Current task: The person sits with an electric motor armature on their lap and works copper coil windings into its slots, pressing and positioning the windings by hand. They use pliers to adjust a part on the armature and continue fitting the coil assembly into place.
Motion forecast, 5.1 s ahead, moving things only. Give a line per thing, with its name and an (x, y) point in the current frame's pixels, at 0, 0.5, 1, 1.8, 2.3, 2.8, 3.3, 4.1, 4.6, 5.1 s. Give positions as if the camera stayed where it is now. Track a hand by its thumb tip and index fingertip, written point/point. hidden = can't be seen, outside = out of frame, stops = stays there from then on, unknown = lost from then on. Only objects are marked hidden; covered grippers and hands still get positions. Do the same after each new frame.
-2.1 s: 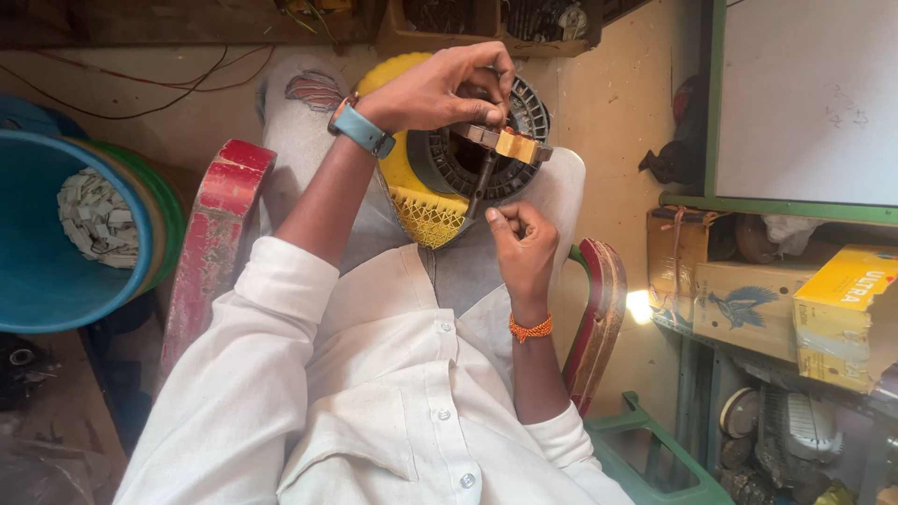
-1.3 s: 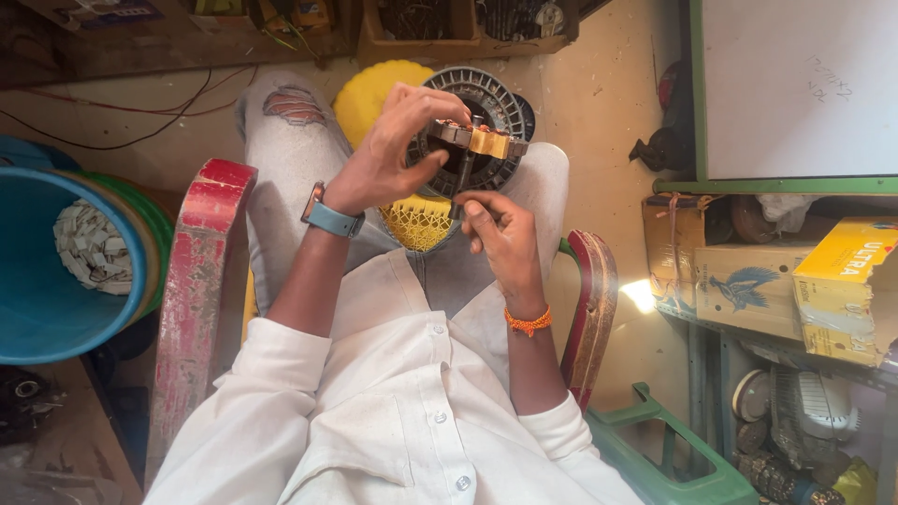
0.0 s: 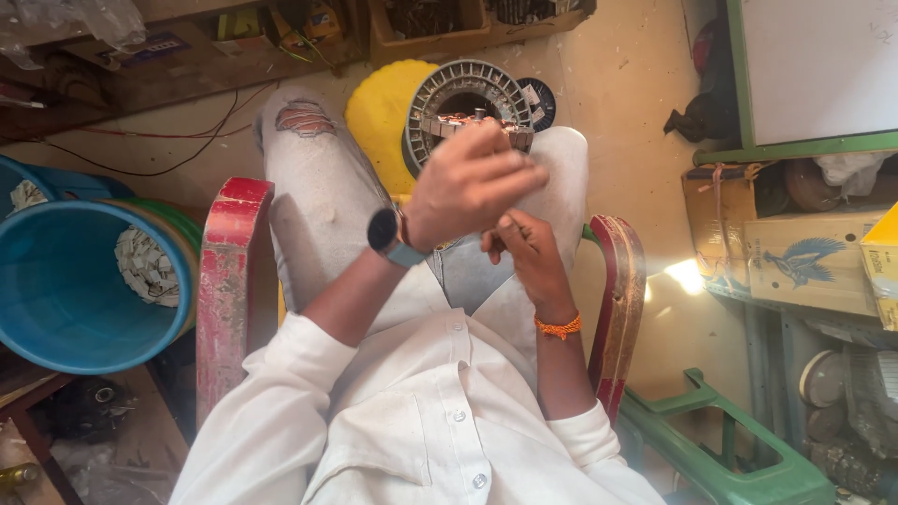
thin copper winding wire: (473, 204) (491, 190) (514, 170) (515, 133) (470, 201) (517, 176) (512, 129) (488, 89) (485, 110) (483, 165)
left hand: (523, 185)/(536, 175) (521, 253)/(547, 249) (443, 193)/(475, 181) (405, 154)/(409, 149) (455, 169)/(431, 120) (477, 152)/(473, 117) (489, 150)/(475, 111) (474, 144)/(464, 109) (489, 118)/(505, 9) (483, 114)/(501, 19)
right hand: (504, 217)/(484, 233) (531, 178)/(506, 176) (543, 159)/(528, 173) (536, 138)/(521, 138) (488, 214)/(478, 198) (525, 182)/(525, 177) (518, 130)/(519, 123) (487, 73)/(497, 67) (488, 93)/(512, 90) (485, 168)/(494, 164)

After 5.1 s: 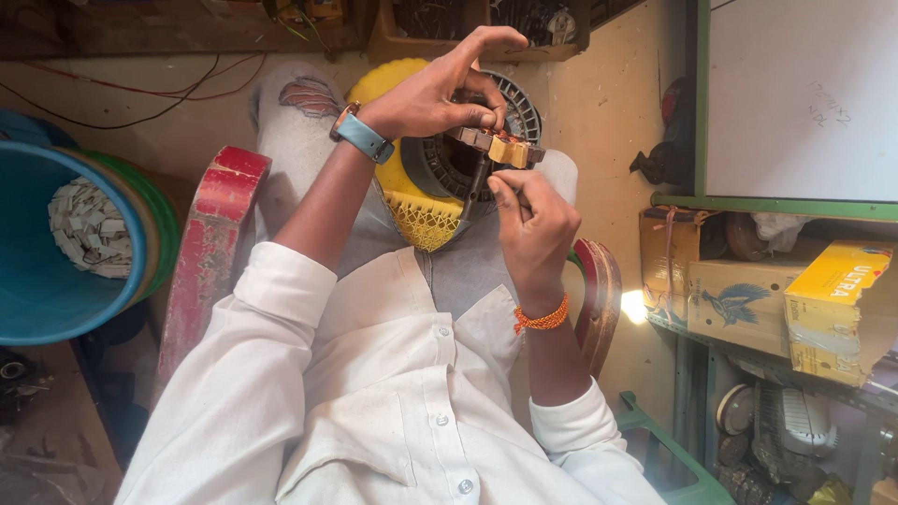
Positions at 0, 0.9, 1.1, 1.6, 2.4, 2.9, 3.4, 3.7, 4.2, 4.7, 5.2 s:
thin copper winding wire: (491, 174) (491, 161) (486, 181) (541, 195) (511, 105) (488, 156) (500, 201) (528, 174) (516, 110) (500, 133) (486, 192)
left hand: (495, 126)/(528, 39) (498, 126)/(522, 35) (495, 130)/(515, 94) (498, 167)/(506, 136) (497, 133)/(487, 34) (491, 130)/(515, 33) (496, 170)/(508, 104) (492, 161)/(499, 132) (493, 173)/(501, 130) (500, 126)/(510, 44) (497, 130)/(501, 107)
right hand: (493, 177)/(502, 175) (496, 166)/(502, 170) (488, 189)/(490, 195) (550, 200)/(554, 203) (513, 87)/(528, 85) (492, 162)/(510, 165) (505, 204)/(511, 210) (535, 178)/(543, 175) (518, 102)/(528, 101) (504, 136)/(528, 131) (488, 199)/(494, 205)

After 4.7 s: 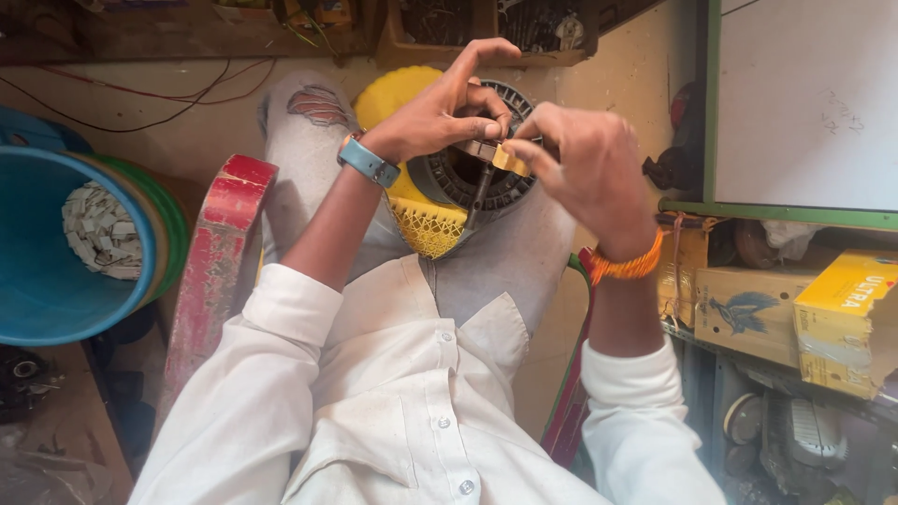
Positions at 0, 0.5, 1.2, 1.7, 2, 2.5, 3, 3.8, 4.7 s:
thin copper winding wire: (504, 143) (490, 200) (470, 214) (542, 181) (530, 149) (498, 100) (486, 177) (537, 163) (484, 134)
left hand: (504, 135)/(514, 54) (501, 139)/(505, 117) (490, 142)/(497, 114) (484, 171)/(499, 141) (486, 172)/(501, 140) (494, 110)/(483, 27) (479, 136)/(506, 67) (489, 165)/(490, 135) (489, 134)/(493, 36)
right hand: (507, 146)/(531, 141) (491, 206)/(498, 213) (473, 223)/(470, 220) (551, 185)/(555, 180) (533, 146)/(541, 143) (502, 88)/(512, 86) (487, 179)/(501, 179) (542, 167)/(553, 164) (487, 139)/(507, 139)

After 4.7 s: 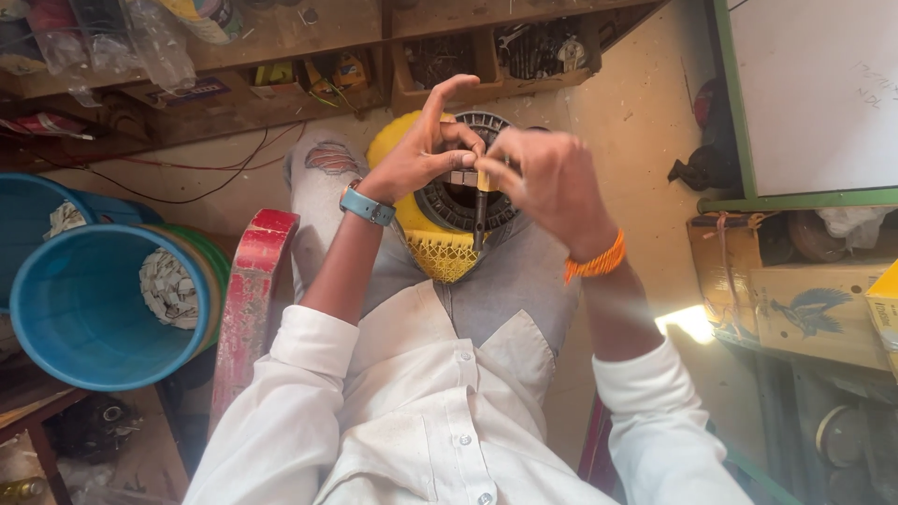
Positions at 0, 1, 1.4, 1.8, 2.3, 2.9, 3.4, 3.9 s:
thin copper winding wire: (478, 163) (509, 218) (501, 276) (523, 280) (522, 166) (473, 116) (490, 190) (474, 227)
left hand: (483, 162)/(477, 75) (473, 165)/(476, 81) (483, 172)/(500, 133) (493, 203)/(495, 161) (472, 194)/(488, 168) (468, 156)/(445, 89) (486, 160)/(475, 70) (482, 163)/(480, 119)
right hand: (481, 166)/(501, 164) (528, 242)/(526, 245) (521, 288)/(510, 292) (539, 290)/(528, 290) (552, 163)/(532, 164) (488, 107)/(480, 104) (500, 187)/(501, 188) (481, 230)/(475, 232)

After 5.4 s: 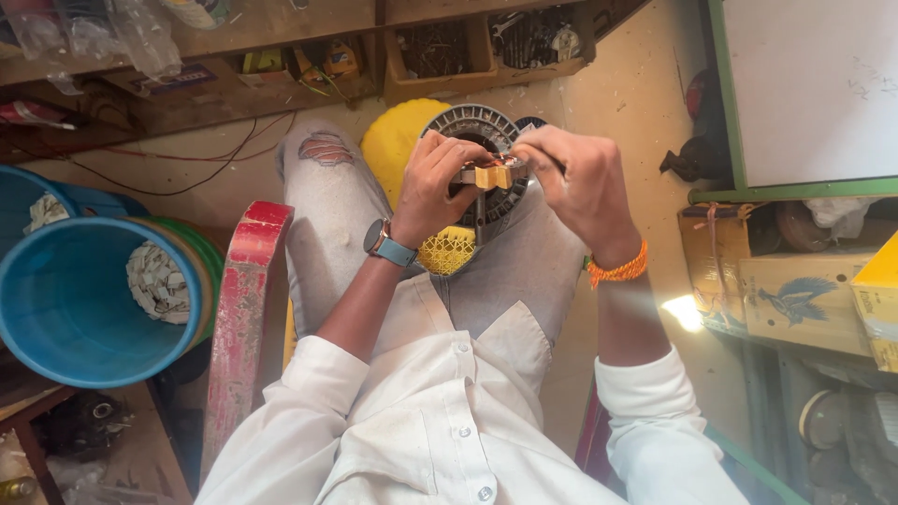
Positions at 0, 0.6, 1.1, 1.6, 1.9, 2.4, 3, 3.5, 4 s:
motor armature with copper coils and shaft: (487, 177) (493, 175) (488, 174) (477, 160) (472, 152) (478, 172) stops
thin copper winding wire: (511, 153) (480, 119) (493, 211) (505, 203) (500, 159) (477, 123) (463, 117) (471, 198) (519, 215)
left hand: (479, 187)/(484, 157) (484, 156)/(472, 74) (474, 162)/(486, 126) (476, 175)/(474, 144) (468, 166)/(466, 138) (463, 182)/(466, 154) (466, 139)/(439, 50) (459, 156)/(448, 73) (478, 194)/(480, 144)
right hand: (523, 145)/(523, 142) (479, 107)/(491, 101) (502, 217)/(509, 222) (510, 209)/(518, 210) (510, 169)/(514, 157) (490, 118)/(492, 114) (464, 106)/(481, 106) (473, 205)/(478, 201) (527, 219)/(528, 221)

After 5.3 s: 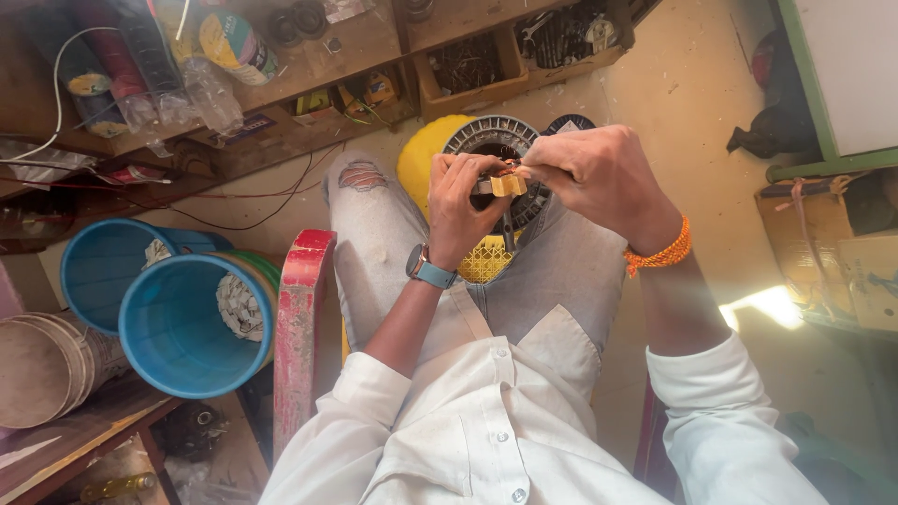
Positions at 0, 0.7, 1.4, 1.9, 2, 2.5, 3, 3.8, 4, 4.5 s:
motor armature with copper coils and shaft: (504, 184) (502, 185) (501, 185) (492, 192) (486, 193) (493, 188) (501, 185) (483, 187) (482, 189) (510, 192)
thin copper winding wire: (516, 168) (495, 150) (499, 138) (486, 129) (489, 144) (498, 213) (502, 248) (543, 224) (520, 184) (482, 127)
left hand: (509, 190)/(501, 166) (504, 193)/(499, 166) (475, 150)/(486, 138) (489, 163)/(493, 148) (479, 167)/(481, 161) (478, 169)/(476, 163) (483, 174)/(479, 168) (481, 199)/(480, 172) (486, 198)/(480, 171) (506, 201)/(500, 169)
right hand: (524, 172)/(533, 167) (498, 141)/(510, 141) (494, 112)/(506, 108) (494, 124)/(504, 121) (495, 138)/(504, 133) (503, 215)/(509, 215) (507, 252)/(502, 254) (567, 234)/(550, 228) (544, 189)/(527, 184) (501, 123)/(492, 118)

